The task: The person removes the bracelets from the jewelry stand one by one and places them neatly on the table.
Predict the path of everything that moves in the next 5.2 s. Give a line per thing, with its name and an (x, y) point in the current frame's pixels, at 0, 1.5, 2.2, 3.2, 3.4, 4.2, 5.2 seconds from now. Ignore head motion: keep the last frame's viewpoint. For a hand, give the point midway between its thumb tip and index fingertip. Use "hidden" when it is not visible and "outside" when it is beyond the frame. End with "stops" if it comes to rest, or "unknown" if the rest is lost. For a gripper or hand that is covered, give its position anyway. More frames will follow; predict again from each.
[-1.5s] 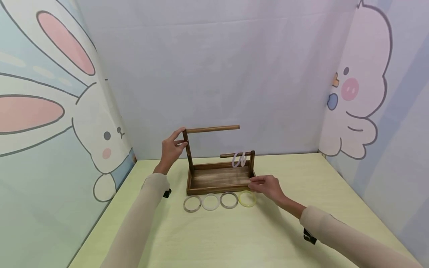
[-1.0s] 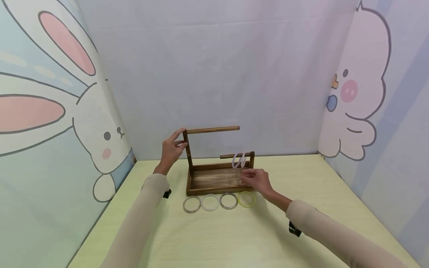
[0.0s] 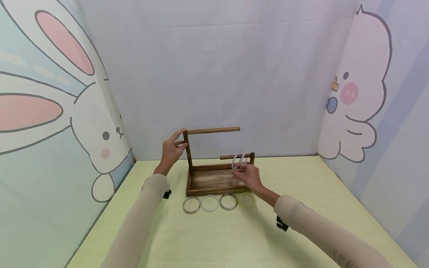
lavender bangle: (237, 162) (228, 163) (221, 164) (214, 173) (213, 177) (206, 200) (202, 216)
right hand: (232, 171) (228, 170) (226, 169) (221, 176) (219, 180) (213, 201) (209, 215)

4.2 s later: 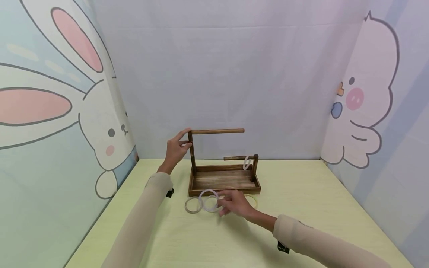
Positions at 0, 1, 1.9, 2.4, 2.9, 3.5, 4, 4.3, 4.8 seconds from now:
lavender bangle: (209, 200) (205, 216) (204, 219) stops
right hand: (216, 201) (212, 215) (212, 217) (213, 218) (213, 218) (216, 214) (225, 199) (232, 190) (242, 180)

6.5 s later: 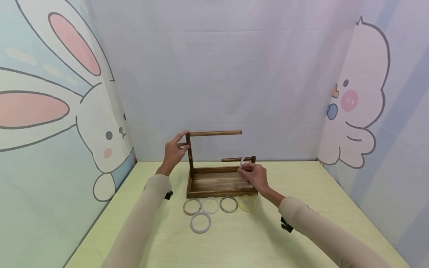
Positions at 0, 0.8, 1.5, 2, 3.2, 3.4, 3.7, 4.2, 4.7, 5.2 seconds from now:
pale pinkish-white bangle: (242, 165) (238, 165) (226, 165) (224, 165) (219, 179) (220, 188) (221, 198) (220, 210) (219, 215) (219, 217)
right hand: (240, 171) (236, 170) (231, 170) (229, 170) (226, 182) (227, 190) (228, 200) (227, 209) (227, 215) (227, 219)

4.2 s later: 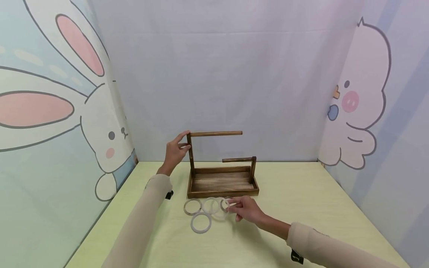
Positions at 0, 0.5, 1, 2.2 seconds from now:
right hand: (228, 209) (227, 214) (228, 219) unknown

